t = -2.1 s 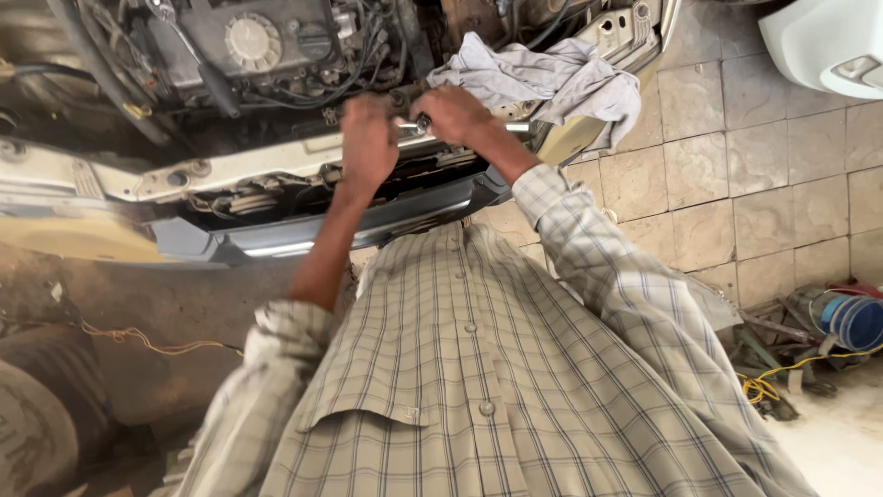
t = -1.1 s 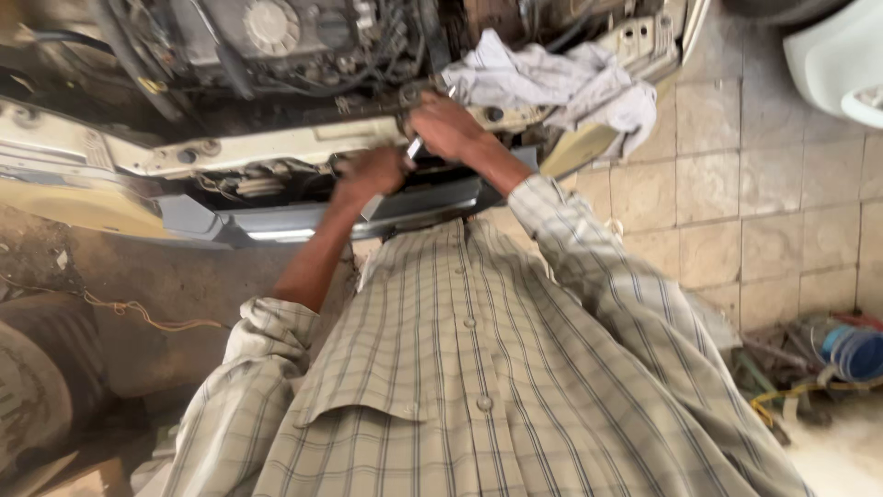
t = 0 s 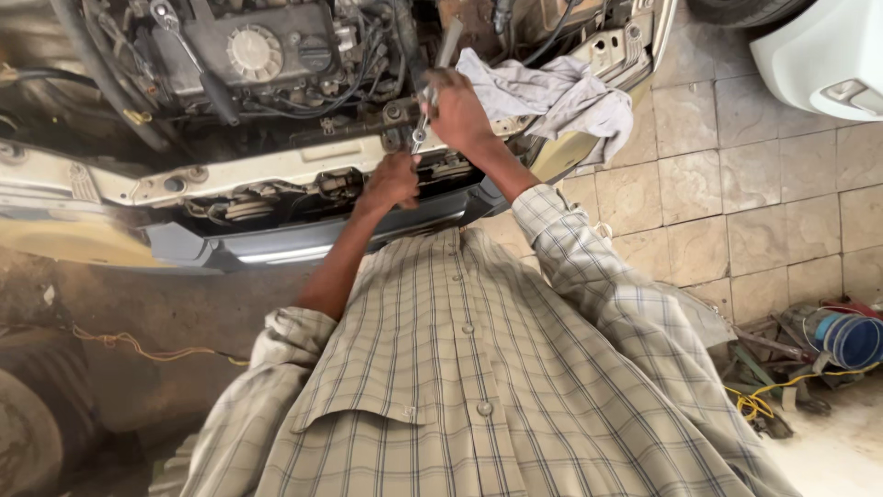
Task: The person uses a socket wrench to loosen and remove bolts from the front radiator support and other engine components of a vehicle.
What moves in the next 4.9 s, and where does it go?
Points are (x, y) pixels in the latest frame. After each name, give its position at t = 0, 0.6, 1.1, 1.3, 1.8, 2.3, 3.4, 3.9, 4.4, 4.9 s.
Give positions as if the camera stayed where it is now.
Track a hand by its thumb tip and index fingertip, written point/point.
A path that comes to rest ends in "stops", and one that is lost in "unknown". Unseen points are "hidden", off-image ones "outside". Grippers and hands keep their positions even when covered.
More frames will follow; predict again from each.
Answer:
chrome sliding T-handle socket wrench: (432, 91) (373, 144) (430, 167) (458, 156) (441, 108) (439, 112) (512, 193) (512, 189) (490, 129) (439, 86)
left hand: (414, 172)/(413, 158) (374, 156)/(361, 137) (449, 183)/(439, 180) (470, 182)/(470, 181) (379, 149)/(383, 129) (405, 148)/(400, 129) (421, 137)/(400, 148) (424, 132)/(412, 136) (419, 138)/(417, 121) (427, 136)/(426, 127)
right hand: (423, 107)/(424, 79) (402, 143)/(401, 142) (418, 141)/(429, 122) (421, 145)/(415, 135) (421, 146)/(406, 136) (416, 143)/(403, 133) (514, 196)/(513, 187) (515, 192)/(512, 185) (447, 93)/(457, 102) (411, 86)/(422, 90)

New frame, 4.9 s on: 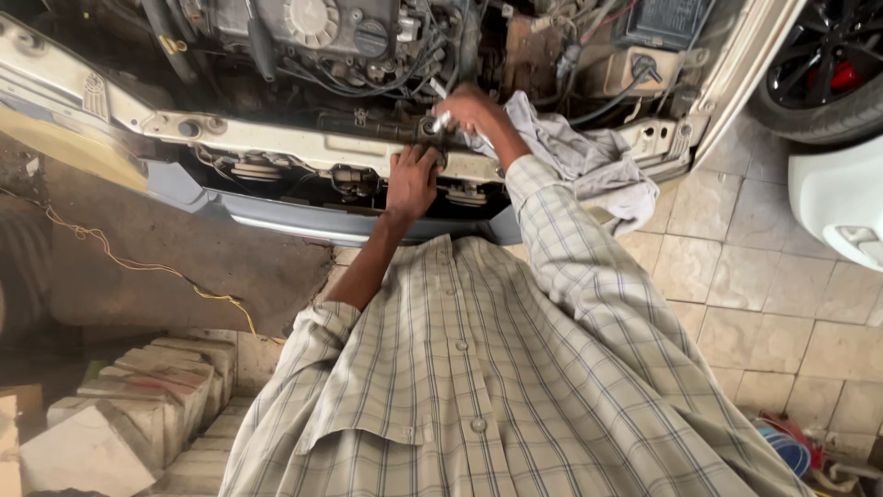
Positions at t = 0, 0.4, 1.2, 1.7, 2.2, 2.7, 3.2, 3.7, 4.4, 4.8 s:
chrome sliding T-handle socket wrench: (464, 120) (461, 115) (479, 134) (477, 127) (500, 155) (566, 252) (533, 275) (530, 294) (629, 295) (647, 264)
left hand: (434, 168)/(437, 160) (438, 161)/(439, 155) (437, 162)/(442, 156) (432, 170)/(442, 157) (444, 159)/(438, 152) (417, 163)/(418, 143) (420, 169)/(441, 154) (436, 166)/(443, 153) (443, 170)/(438, 147) (527, 215)/(523, 198)
right hand: (436, 111)/(445, 118) (438, 117)/(454, 121) (444, 111)/(460, 118) (447, 118)/(466, 120) (474, 110)/(472, 119) (586, 207)/(576, 205) (559, 242)/(545, 241) (560, 267)/(546, 260) (671, 279)/(658, 263) (671, 235)/(653, 225)

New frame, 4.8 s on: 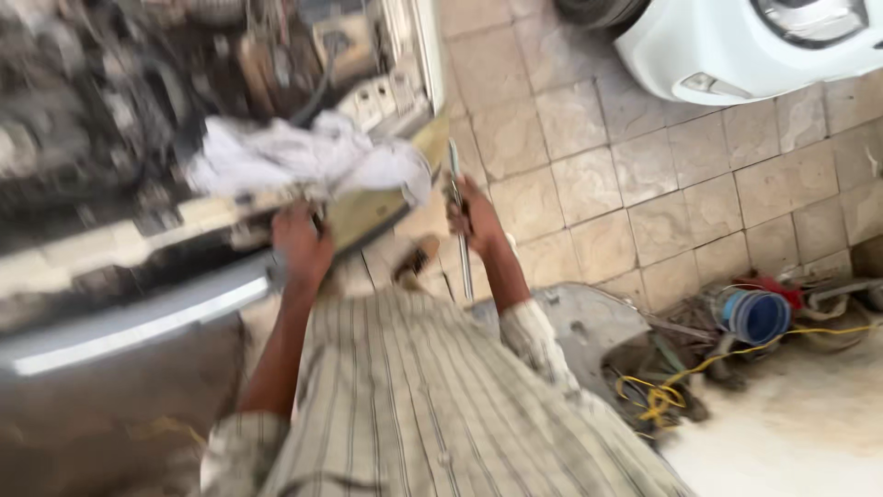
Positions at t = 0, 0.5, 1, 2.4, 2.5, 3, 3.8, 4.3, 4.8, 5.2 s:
chrome sliding T-handle socket wrench: (459, 218) (424, 132) (432, 127) (367, 132) (346, 125) (408, 82) (458, 67) (430, 83) (407, 88) (414, 33)
left hand: (329, 223)/(314, 209) (422, 194)/(408, 182) (443, 197)/(430, 179) (315, 145)/(311, 137) (306, 128)/(276, 102) (404, 123)/(381, 88) (429, 47)/outside (452, 120)/(421, 110) (400, 96)/(402, 76) (435, 51)/(400, 35)
right hand: (463, 181)/(448, 179) (429, 109)/(421, 102) (429, 112)/(419, 100) (429, 121)/(433, 130) (424, 136)/(426, 146) (405, 166)/(400, 168) (500, 100)/(497, 100) (448, 142)/(437, 153) (474, 38)/(480, 26) (473, 89)/(473, 110)

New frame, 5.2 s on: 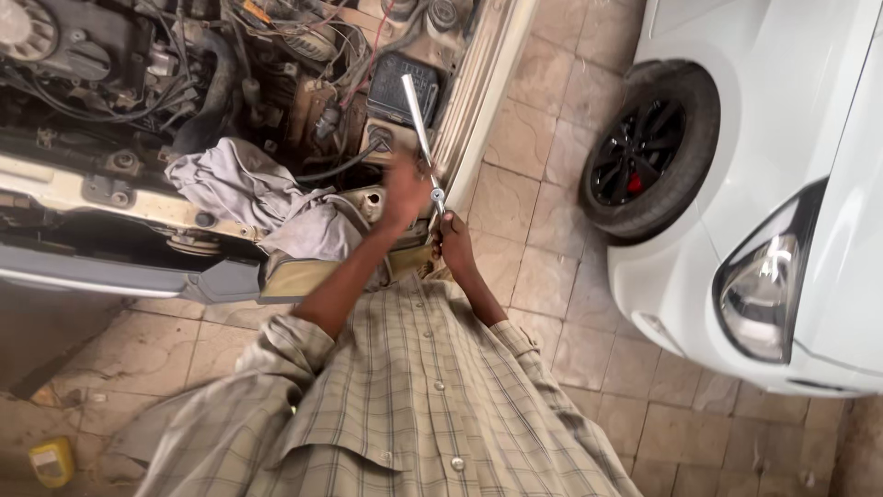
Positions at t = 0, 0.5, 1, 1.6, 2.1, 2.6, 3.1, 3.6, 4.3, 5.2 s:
chrome sliding T-handle socket wrench: (425, 146) (479, 188) (430, 212) (416, 209) (394, 200) (400, 163) (433, 140) (453, 182) (415, 200) (408, 148)
left hand: (432, 169)/(413, 143) (434, 201)/(456, 176) (404, 185)/(393, 170) (384, 269)/(371, 240) (331, 212)/(331, 210) (387, 111)/(354, 66) (427, 165)/(422, 145) (443, 188)/(436, 161) (416, 216)/(406, 172) (407, 170)/(385, 137)
right hand: (447, 211)/(438, 225) (491, 201)/(514, 185) (418, 252)/(417, 258) (388, 232)/(389, 240) (407, 220)/(411, 219) (418, 219)/(422, 221) (470, 184)/(471, 168) (479, 190)/(485, 185) (394, 255)/(391, 262) (414, 219)/(411, 236)

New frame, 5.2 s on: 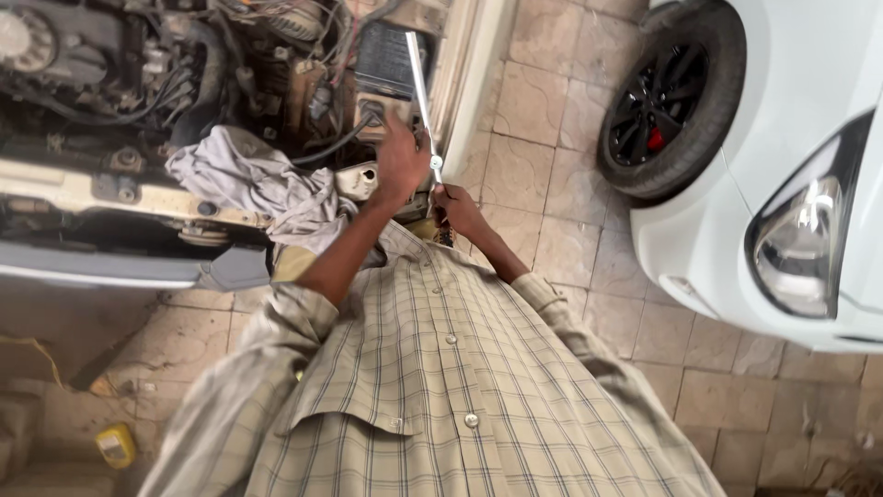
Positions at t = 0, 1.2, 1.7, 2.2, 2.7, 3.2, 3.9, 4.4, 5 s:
chrome sliding T-handle socket wrench: (425, 113) (438, 183) (443, 183) (444, 166) (446, 166) (420, 152) (480, 148) (462, 156) (447, 164)
left hand: (426, 136)/(401, 103) (436, 210)/(430, 196) (437, 212)/(430, 199) (430, 206)/(412, 205) (387, 212)/(383, 208) (373, 137)/(357, 134) (459, 156)/(455, 130) (460, 161)/(453, 129) (437, 201)/(425, 189)
right hand: (437, 188)/(435, 206) (437, 226)/(431, 231) (438, 231)/(433, 237) (479, 152)/(481, 148) (497, 138)/(501, 127) (484, 166)/(488, 170) (484, 180)/(485, 176) (496, 187)/(497, 187) (429, 227)/(422, 225)

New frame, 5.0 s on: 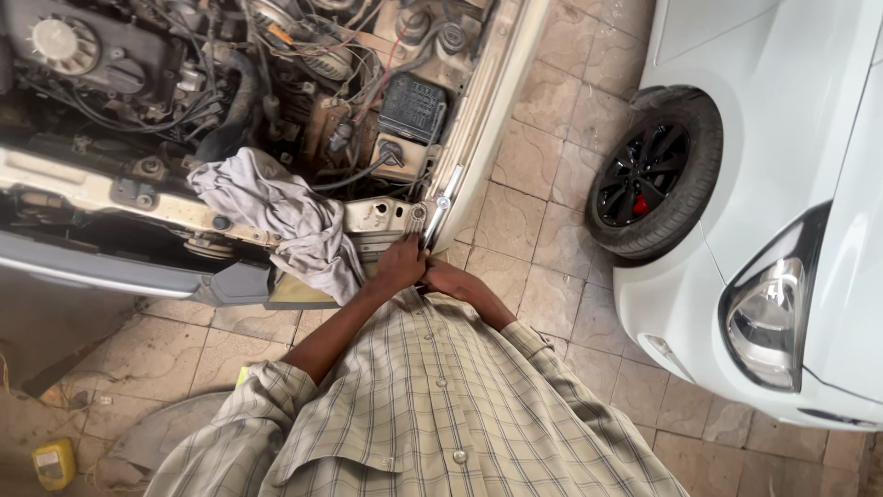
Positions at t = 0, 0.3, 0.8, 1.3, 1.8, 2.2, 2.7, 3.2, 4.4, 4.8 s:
chrome sliding T-handle socket wrench: (439, 218) (447, 216) (440, 212) (411, 225) (389, 191) (397, 191) (401, 164) (411, 166) (414, 166) (424, 172)
left hand: (426, 253)/(415, 240) (427, 249)/(415, 242) (407, 243)/(391, 245) (351, 230)/(343, 221) (428, 212)/(398, 205) (429, 230)/(399, 211) (430, 216)/(406, 193) (434, 207)/(409, 178) (420, 218)/(399, 177) (421, 225)/(411, 192)
right hand: (415, 278)/(409, 274) (441, 258)/(438, 258) (478, 191)/(476, 171) (460, 223)/(465, 218) (435, 245)/(435, 257) (427, 259)/(434, 261) (446, 144)/(398, 116) (422, 158)/(389, 121) (421, 143)/(416, 135) (439, 144)/(433, 139)

